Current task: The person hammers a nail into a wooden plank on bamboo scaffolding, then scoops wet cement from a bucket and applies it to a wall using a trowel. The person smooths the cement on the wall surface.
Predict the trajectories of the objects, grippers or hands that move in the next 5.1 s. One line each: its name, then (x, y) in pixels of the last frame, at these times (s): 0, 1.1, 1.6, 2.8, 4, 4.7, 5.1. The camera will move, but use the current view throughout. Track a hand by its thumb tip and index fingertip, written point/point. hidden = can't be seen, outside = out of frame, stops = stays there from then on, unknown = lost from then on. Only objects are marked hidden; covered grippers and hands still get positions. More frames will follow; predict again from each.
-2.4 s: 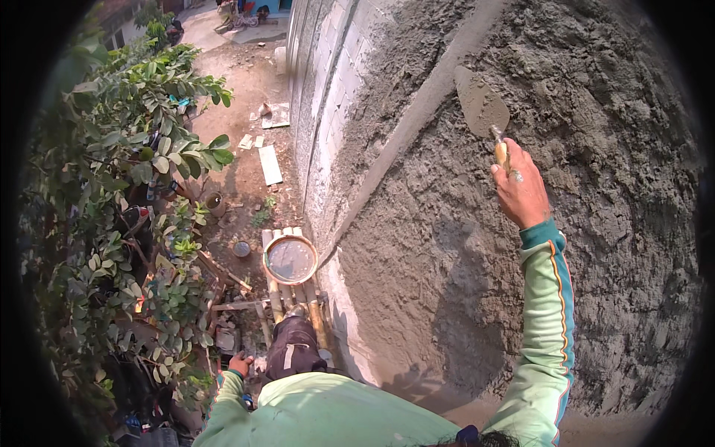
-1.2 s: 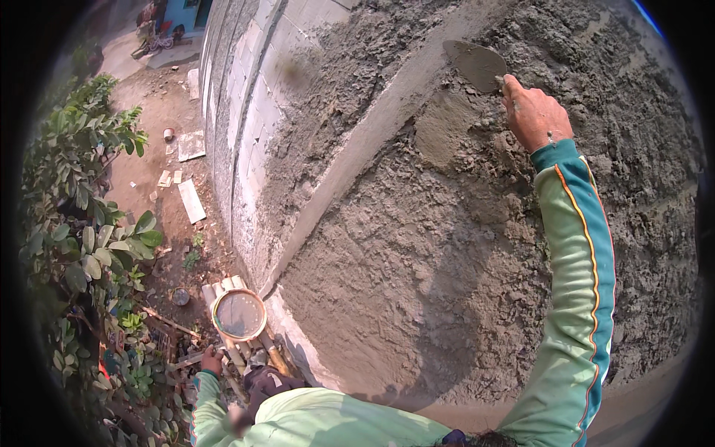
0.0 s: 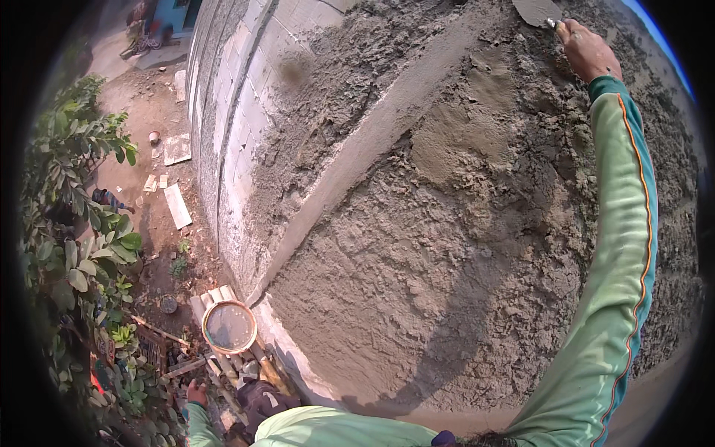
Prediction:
steel trowel with wooden handle: (541, 12) (466, 60) (467, 52) (408, 208) (271, 349) (246, 336) (233, 328)
left hand: (206, 388)/(202, 385) (229, 431)/(226, 423) (210, 419)/(206, 414) (243, 415)/(240, 414) outside (297, 446)/outside (246, 432)/(239, 436)
right hand: (561, 37)/(568, 32) (491, 84)/(502, 83) (503, 83)/(507, 71) (400, 217)/(406, 202) (285, 358)/(285, 355) (232, 333)/(235, 335) (245, 328)/(238, 322)

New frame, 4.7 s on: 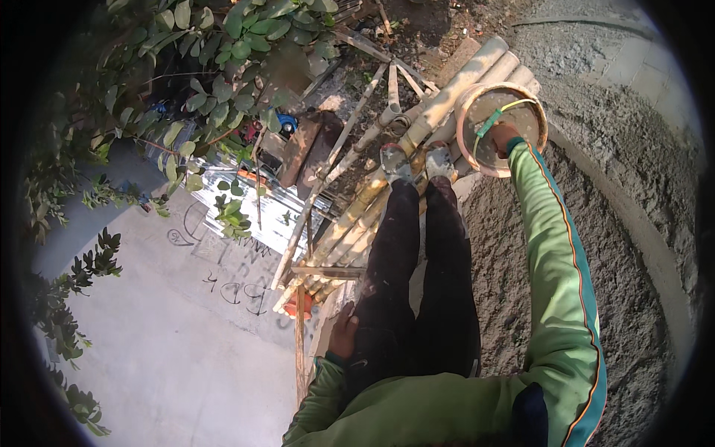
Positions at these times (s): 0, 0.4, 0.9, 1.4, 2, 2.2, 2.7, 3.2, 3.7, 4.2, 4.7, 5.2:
steel trowel with wooden handle: (513, 185) (514, 152) (511, 142) (511, 149) (496, 128) (502, 136) (509, 140) (540, 158) (510, 137) (494, 156) (497, 135) (510, 115)
left hand: (356, 319)/(351, 305) (338, 220)/(324, 206) (403, 280)/(383, 247) (405, 267)/(392, 230) (402, 268)/(390, 233) (400, 266)/(389, 231) stops
right hand: (490, 131)/(489, 137) (525, 180)/(527, 160) (517, 151)/(511, 156) (511, 184)/(517, 168) (498, 139)/(503, 135) (496, 171)/(504, 160) (504, 151)/(504, 151) (534, 182)/(536, 185) (497, 144)/(499, 150) (480, 167)/(481, 170) (484, 158)/(488, 159) (511, 128)/(513, 117)

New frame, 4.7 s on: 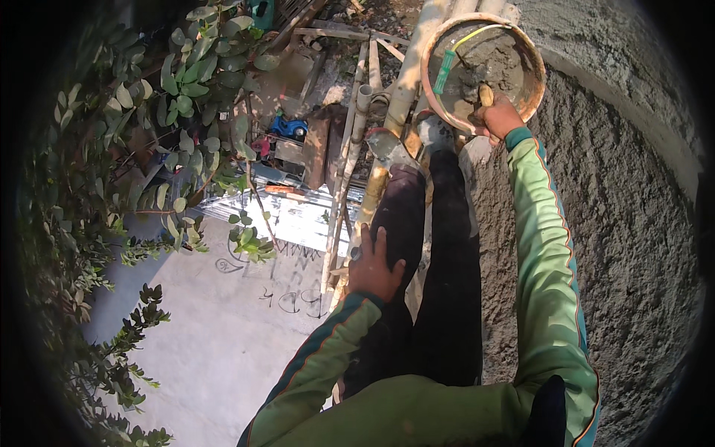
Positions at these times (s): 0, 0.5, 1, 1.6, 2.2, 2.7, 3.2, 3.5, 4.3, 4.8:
steel trowel with wooden handle: (483, 80) (483, 51) (504, 86) (486, 110) stops
left hand: (401, 264)/(380, 229) (404, 264)/(382, 230) (414, 266)/(390, 235) (385, 317)/(385, 300) (396, 323)/(379, 306) (399, 308)/(374, 287) (402, 288)/(378, 278) (405, 286)/(381, 274) unknown
right hand: (476, 113)/(482, 113) (492, 66)/(489, 52) (530, 139)/(534, 127) (479, 235)/(480, 209) (542, 281)/(536, 258) (430, 293)/(426, 263) (432, 286)/(437, 254) (441, 286)/(438, 259) (436, 279)/(432, 257) (440, 278)/(435, 256)

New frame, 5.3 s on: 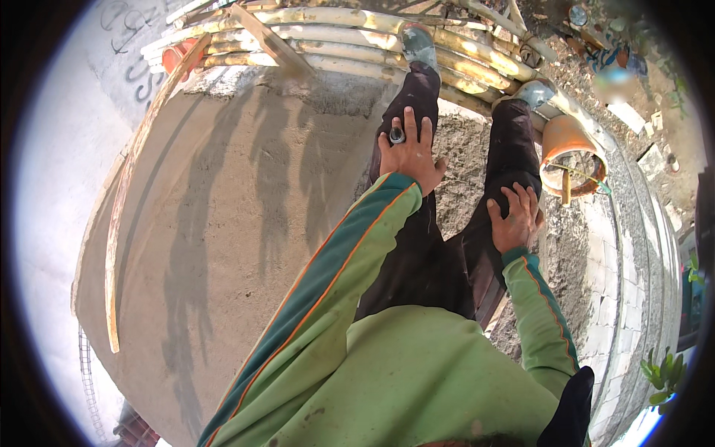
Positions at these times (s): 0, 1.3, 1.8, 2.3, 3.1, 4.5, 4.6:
left hand: (442, 159)/(424, 118) (441, 161)/(425, 119) (438, 160)/(425, 118) (436, 160)/(421, 119) (432, 166)/(423, 120) (519, 129)/(516, 89) (518, 129)/(517, 89)
right hand: (494, 204)/(507, 191) (494, 205)/(508, 192) (531, 79)/(533, 65) (516, 145)/(527, 138) (548, 94)/(549, 83) (573, 40)/(582, 45) (572, 38)/(581, 44)

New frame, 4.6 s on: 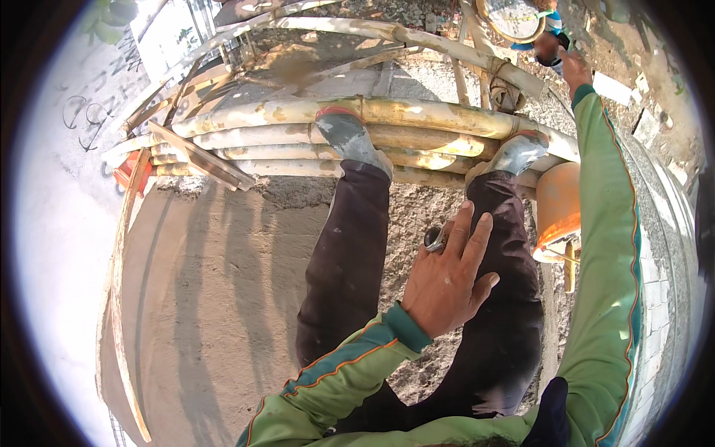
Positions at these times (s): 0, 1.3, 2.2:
orange bucket full of cement: (512, 16) (466, 8) (455, 5)
left hand: (489, 275)/(486, 213) (483, 291)/(485, 258) (471, 295)/(484, 254)
right hand: (556, 45)/(566, 49) (553, 5)/(542, 18) (488, 9)/(489, 17)

